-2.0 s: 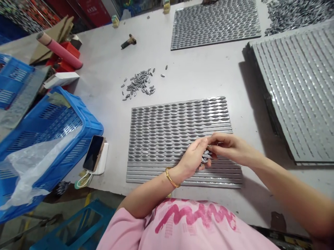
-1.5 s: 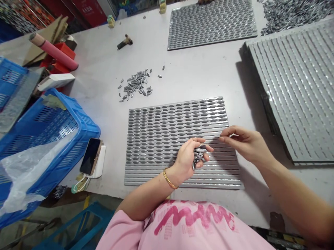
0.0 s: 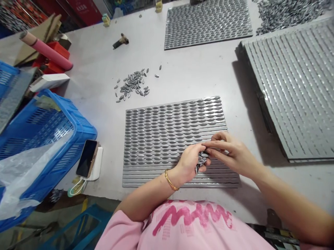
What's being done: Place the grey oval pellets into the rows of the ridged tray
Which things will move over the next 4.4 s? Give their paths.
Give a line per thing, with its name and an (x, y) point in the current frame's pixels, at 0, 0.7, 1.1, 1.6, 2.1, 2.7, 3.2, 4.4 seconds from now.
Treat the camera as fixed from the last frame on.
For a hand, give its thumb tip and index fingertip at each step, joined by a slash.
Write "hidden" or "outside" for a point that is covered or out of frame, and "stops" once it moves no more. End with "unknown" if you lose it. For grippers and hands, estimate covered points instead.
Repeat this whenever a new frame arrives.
handful of grey oval pellets: (201, 160) (203, 158) (200, 156) (200, 158) (200, 158) (194, 159) stops
left hand: (208, 148)/(213, 149) (210, 147)/(209, 144) (203, 142)/(209, 145) (197, 137)/(213, 142) (202, 144)/(208, 141) (198, 144)/(198, 145) (199, 139)/(198, 146) (196, 145)/(200, 143)
right hand: (212, 149)/(203, 145) (228, 125)/(221, 125) (227, 122)/(221, 124) (206, 148)/(199, 148) (210, 143)/(209, 143) (210, 133)/(203, 131) (206, 150)/(201, 148) (218, 132)/(211, 130)

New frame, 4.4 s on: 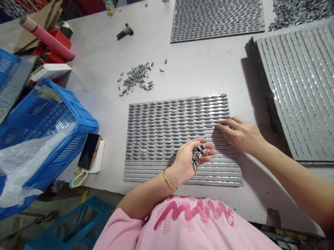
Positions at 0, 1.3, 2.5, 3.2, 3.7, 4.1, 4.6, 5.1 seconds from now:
handful of grey oval pellets: (198, 155) (202, 158) (197, 161) (196, 158) (201, 158) (202, 160) stops
left hand: (200, 142)/(204, 141) (205, 146)/(209, 144) (204, 157)/(203, 146) (196, 142)/(203, 147) (200, 138)/(212, 144) (205, 150)/(207, 147) (212, 150)/(215, 147) (217, 151)/(214, 151)
right hand: (223, 130)/(215, 128) (231, 124)/(228, 125) (220, 136)/(214, 134) (217, 136)/(207, 133) (209, 153)/(204, 154) (228, 142)/(224, 139) (225, 133)/(217, 131) (224, 132)/(217, 132)

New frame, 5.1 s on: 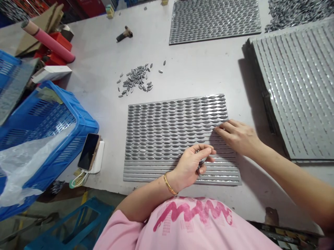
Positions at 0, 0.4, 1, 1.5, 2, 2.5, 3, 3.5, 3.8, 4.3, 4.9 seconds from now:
left hand: (214, 150)/(211, 150) (209, 146)/(205, 149) (198, 146)/(202, 148) (207, 149)/(206, 148) (211, 147)/(204, 149) (205, 145)/(207, 148) (204, 144)/(204, 148) (204, 146)/(202, 145) (210, 150)/(205, 149) (206, 153)/(210, 149) (203, 142)/(204, 149)
right hand: (222, 132)/(215, 132) (218, 151)/(214, 147) (230, 130)/(226, 129) (229, 130)/(225, 129) (208, 152)/(206, 156) (219, 139)/(218, 140) (215, 138)/(208, 138) (212, 145)/(208, 141) (212, 153)/(206, 151) (218, 151)/(211, 148) (224, 137)/(216, 135)

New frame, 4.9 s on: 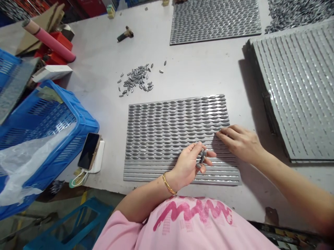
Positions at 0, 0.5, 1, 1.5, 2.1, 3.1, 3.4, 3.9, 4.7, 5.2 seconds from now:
handful of grey oval pellets: (201, 158) (202, 162) (201, 154) (206, 160) (203, 159) (202, 160) (200, 158) (198, 159) (199, 158) (193, 154)
left hand: (203, 142)/(205, 149) (206, 141)/(209, 146) (218, 149)/(213, 155) (213, 152)/(212, 149) (211, 152)/(212, 148) (211, 146)/(212, 149) (212, 150)/(209, 153) (205, 154)/(204, 149) (202, 147)/(210, 144) (198, 148)/(201, 143)
right hand: (225, 137)/(216, 135) (207, 150)/(202, 149) (216, 155)/(210, 153) (234, 142)/(226, 139) (236, 136)/(225, 134) (216, 146)/(213, 144) (217, 152)/(213, 150) (215, 142)/(209, 140) (213, 151)/(207, 151) (229, 142)/(224, 140)

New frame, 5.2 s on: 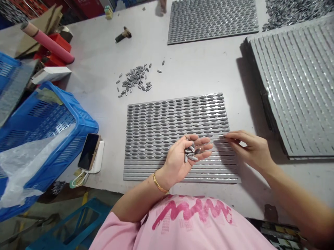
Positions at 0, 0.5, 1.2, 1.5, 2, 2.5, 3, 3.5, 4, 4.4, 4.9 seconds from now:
handful of grey oval pellets: (191, 153) (198, 158) (200, 161) (204, 161) (200, 159) (198, 160) (201, 162) (201, 161) (190, 153) (194, 157) (194, 158)
left hand: (196, 147)/(199, 142) (201, 143)/(205, 144) (205, 145)/(210, 142) (211, 152)/(213, 146) (212, 155)/(209, 149) (204, 152)/(208, 148) (207, 152)/(210, 150) (212, 152)/(212, 149) (197, 146)/(197, 142) (198, 145)/(201, 148) (192, 141)/(202, 143)
right hand: (227, 141)/(222, 138) (224, 140)/(216, 139) (206, 153)/(200, 145) (219, 150)/(211, 147) (226, 149)/(219, 142) (235, 139)/(230, 138) (237, 140)/(225, 137) (226, 149)/(219, 143) (221, 147)/(213, 146) (217, 144)/(209, 144) (215, 144)/(209, 144)

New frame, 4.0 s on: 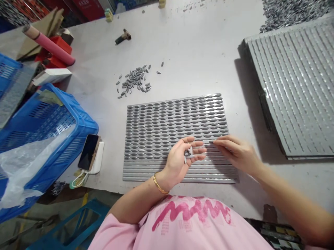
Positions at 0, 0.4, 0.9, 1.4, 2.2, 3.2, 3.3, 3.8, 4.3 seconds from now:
handful of grey oval pellets: (188, 153) (193, 157) (193, 158) (199, 162) (198, 160) (198, 160) (200, 160) (202, 163) (199, 161)
left hand: (195, 146)/(195, 142) (196, 145)/(199, 148) (191, 141)/(201, 143) (200, 141)/(213, 145) (210, 154)/(207, 153) (196, 137)/(209, 144) (196, 138)/(210, 144) (204, 142)/(214, 147) (210, 158)/(207, 150)
right hand: (219, 147)/(211, 146) (215, 144)/(207, 144) (214, 144)/(208, 144) (208, 155)/(200, 156) (219, 158)/(210, 152) (217, 153)/(203, 145) (212, 155)/(199, 150) (213, 162)/(202, 158) (231, 140)/(230, 138)

